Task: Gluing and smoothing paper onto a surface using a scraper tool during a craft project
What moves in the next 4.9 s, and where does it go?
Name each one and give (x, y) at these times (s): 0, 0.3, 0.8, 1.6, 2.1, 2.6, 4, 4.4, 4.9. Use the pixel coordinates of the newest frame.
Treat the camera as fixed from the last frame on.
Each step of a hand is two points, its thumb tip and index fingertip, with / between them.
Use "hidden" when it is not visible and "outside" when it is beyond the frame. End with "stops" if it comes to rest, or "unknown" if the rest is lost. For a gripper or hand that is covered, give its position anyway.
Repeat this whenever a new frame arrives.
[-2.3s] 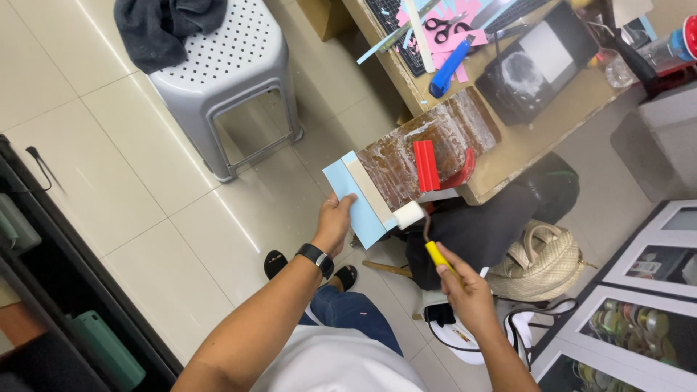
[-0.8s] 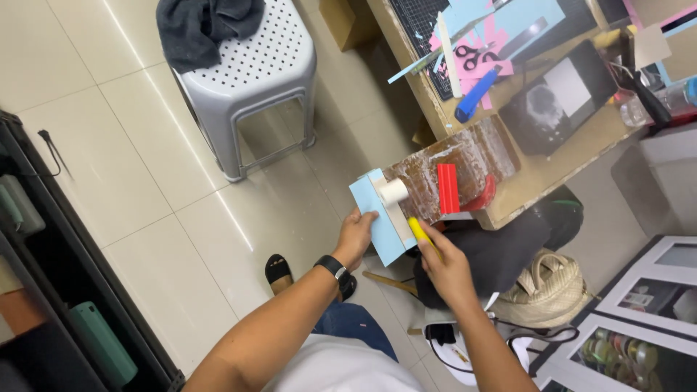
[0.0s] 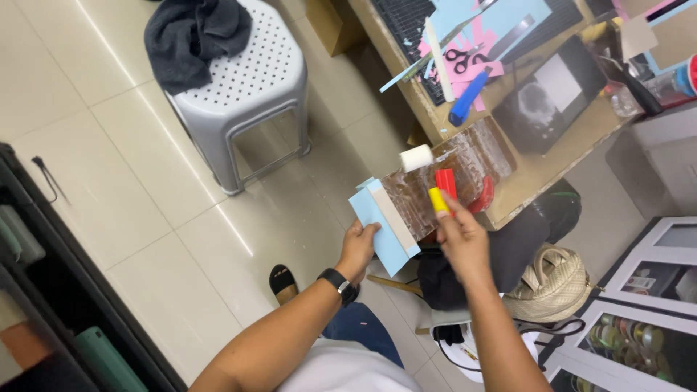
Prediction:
yellow-handled glue roller: (435, 193) (552, 143) (544, 136) stops
red plastic scraper: (446, 183) (446, 183) (446, 183) (347, 253) (370, 243) (374, 244) (419, 252) (425, 249) (424, 245)
light blue paper-covered box: (384, 225) (389, 223) (408, 202) (415, 209) (414, 218) (417, 213) stops
left hand: (379, 223)/(379, 216) (392, 228)/(382, 215) (412, 232)/(400, 218) (400, 215)/(417, 210) (405, 218)/(409, 210) (414, 204)/(422, 198) (381, 207)/(418, 202) (384, 204)/(420, 202) (376, 209)/(419, 203)
right hand: (441, 214)/(444, 195) (546, 163)/(557, 154) (475, 164)/(477, 164) (365, 217)/(360, 223) (394, 208)/(379, 217) (412, 218)/(379, 216) (414, 255)/(428, 243) (424, 249)/(428, 241) (423, 247)/(442, 240)

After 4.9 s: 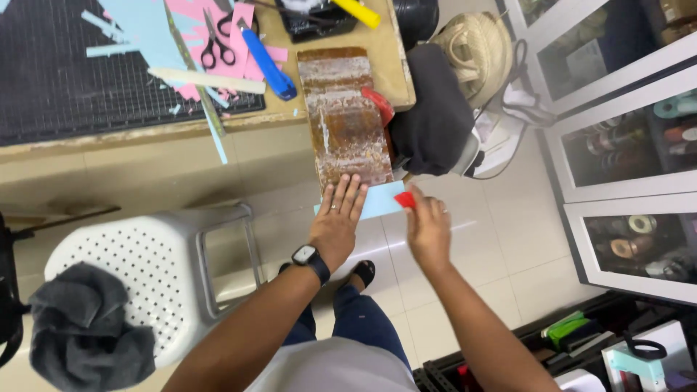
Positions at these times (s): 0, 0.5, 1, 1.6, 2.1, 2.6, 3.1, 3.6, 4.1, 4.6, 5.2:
red plastic scraper: (405, 199) (395, 200) (321, 217) (326, 225) (345, 206) (346, 203) (348, 203) (339, 207) (333, 215) (327, 211) (321, 211)
light blue paper-covered box: (371, 200) (355, 206) (363, 202) (357, 200) (356, 204) stops
dark gray cloth: (89, 328) (89, 328) (89, 328) (89, 328) (89, 328) (186, 277) (319, 215) (206, 241) (139, 299) stops
left hand: (352, 227)/(364, 187) (343, 230)/(298, 179) (343, 224)/(312, 191) (346, 224)/(313, 189) (139, 278)/(86, 285) (269, 246)/(268, 243) (330, 225)/(326, 222) (129, 268)/(124, 255) (165, 288)/(100, 287) (338, 228)/(315, 203) (335, 227)/(304, 195)
right hand: (410, 209)/(412, 189) (396, 212)/(409, 187) (328, 228)/(326, 201) (340, 225)/(325, 219) (345, 216)/(349, 192) (345, 214)/(349, 190) (345, 214)/(349, 191) (342, 216)/(338, 193) (340, 218)/(332, 211) (332, 213)/(325, 210) (330, 209)/(322, 204)

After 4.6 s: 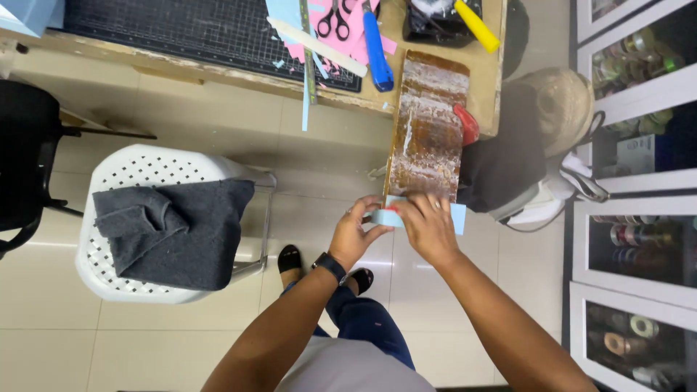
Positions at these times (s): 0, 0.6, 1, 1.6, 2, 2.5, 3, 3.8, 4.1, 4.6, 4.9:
red plastic scraper: (393, 208) (385, 205) (431, 214) (423, 214) (420, 209) (415, 211) (469, 215) (446, 220) (435, 219) (416, 204) (407, 206)
left hand: (395, 227)/(379, 196) (394, 226)/(373, 185) (397, 227)/(374, 181) (397, 227)/(374, 177) (393, 227)/(370, 175) (387, 227)/(363, 175) (384, 226)/(364, 175) (390, 229)/(362, 180) (389, 227)/(359, 182) (397, 229)/(364, 184) (400, 230)/(365, 185)
right hand: (397, 211)/(391, 206) (395, 206)/(389, 200) (437, 222)/(440, 205) (421, 225)/(430, 215) (420, 228)/(422, 216) (420, 231)/(419, 206) (469, 228)/(477, 209) (451, 227)/(447, 220) (442, 225)/(436, 217) (424, 207)/(417, 199) (415, 208)/(408, 202)

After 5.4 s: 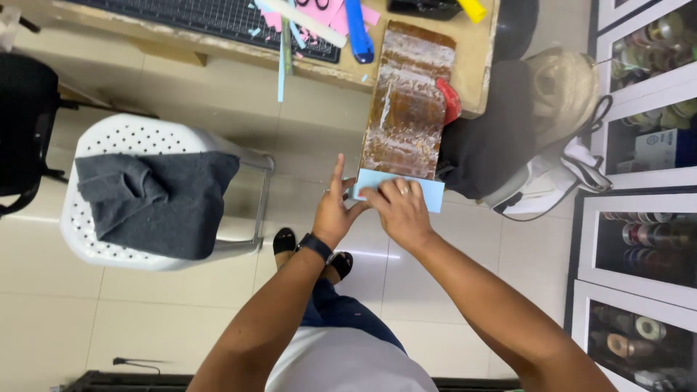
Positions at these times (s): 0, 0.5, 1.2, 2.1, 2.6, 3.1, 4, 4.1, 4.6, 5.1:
red plastic scraper: (362, 196) (369, 178) (356, 178) (406, 183) (371, 187) (439, 198) (430, 195) (431, 194) (428, 197) (412, 190)
light blue paper-covered box: (395, 188) (381, 191) (393, 191) (383, 186) (389, 189) (387, 190) (396, 191) stops
left hand: (370, 203)/(337, 157) (372, 205)/(335, 157) (370, 203)/(331, 154) (356, 202)/(334, 147) (355, 204)/(337, 148) (355, 204)/(335, 149) (406, 211)/(411, 203) (406, 211)/(410, 201) (404, 209)/(409, 202) (390, 206)/(389, 194)
right hand: (372, 200)/(365, 193) (376, 183)/(368, 167) (365, 186)/(360, 173) (405, 202)/(405, 200) (372, 207)/(371, 185) (444, 214)/(444, 198) (434, 202)/(431, 193) (435, 202)/(433, 191) (433, 203)/(429, 191) (419, 195)/(413, 183)

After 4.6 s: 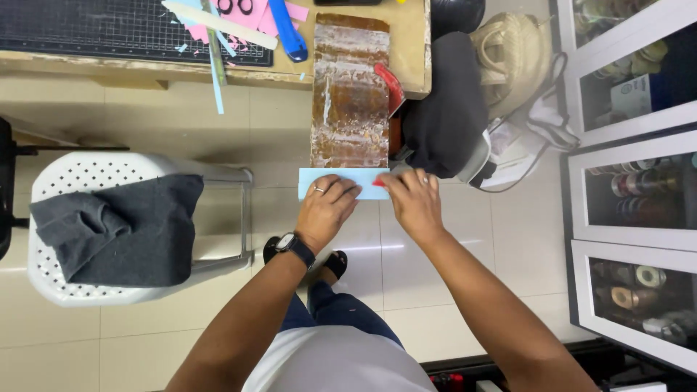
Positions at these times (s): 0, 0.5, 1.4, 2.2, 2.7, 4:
red plastic scraper: (379, 183) (365, 179) (385, 167) (342, 177) (302, 176) (357, 184)
light blue paper-covered box: (347, 182) (344, 183) (344, 183) (330, 185) (335, 186) (349, 181)
left hand: (358, 199)/(360, 191) (342, 199)/(339, 186) (340, 201)/(341, 188) (328, 199)/(320, 184) (322, 202)/(261, 171) (326, 201)/(303, 160)
right hand: (385, 188)/(378, 177) (372, 182)/(365, 171) (387, 176)/(391, 165) (346, 183)/(347, 173) (311, 184)/(308, 171) (355, 193)/(367, 187)

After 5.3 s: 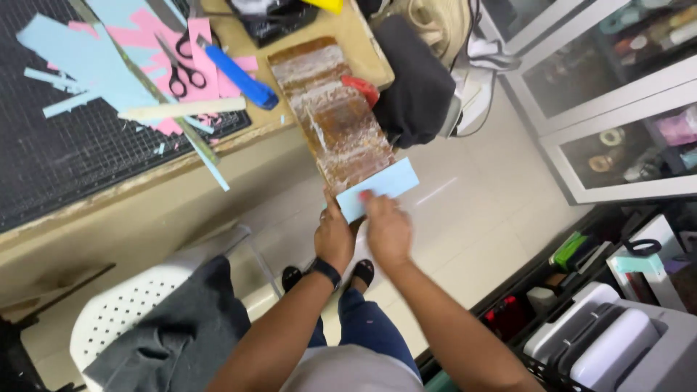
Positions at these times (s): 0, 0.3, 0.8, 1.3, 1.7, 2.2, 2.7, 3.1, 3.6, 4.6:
red plastic scraper: (366, 196) (356, 204) (408, 177) (411, 180) (380, 190) (404, 181) (362, 202) (344, 209) (394, 188) (388, 189)
left hand: (364, 222)/(324, 191) (346, 215)/(326, 193) (365, 219)/(325, 192) (365, 218)/(326, 193) (365, 216)/(325, 191) (364, 217)/(325, 193) (359, 219)/(326, 195) (355, 222)/(329, 199) (363, 218)/(326, 194) (367, 221)/(329, 196)
right hand: (376, 212)/(370, 196) (363, 218)/(357, 202) (418, 187)/(410, 176) (418, 195)/(413, 185) (390, 207)/(378, 191) (411, 195)/(405, 181) (366, 216)/(363, 207) (349, 217)/(352, 212) (396, 202)/(402, 193) (396, 202)/(395, 195)

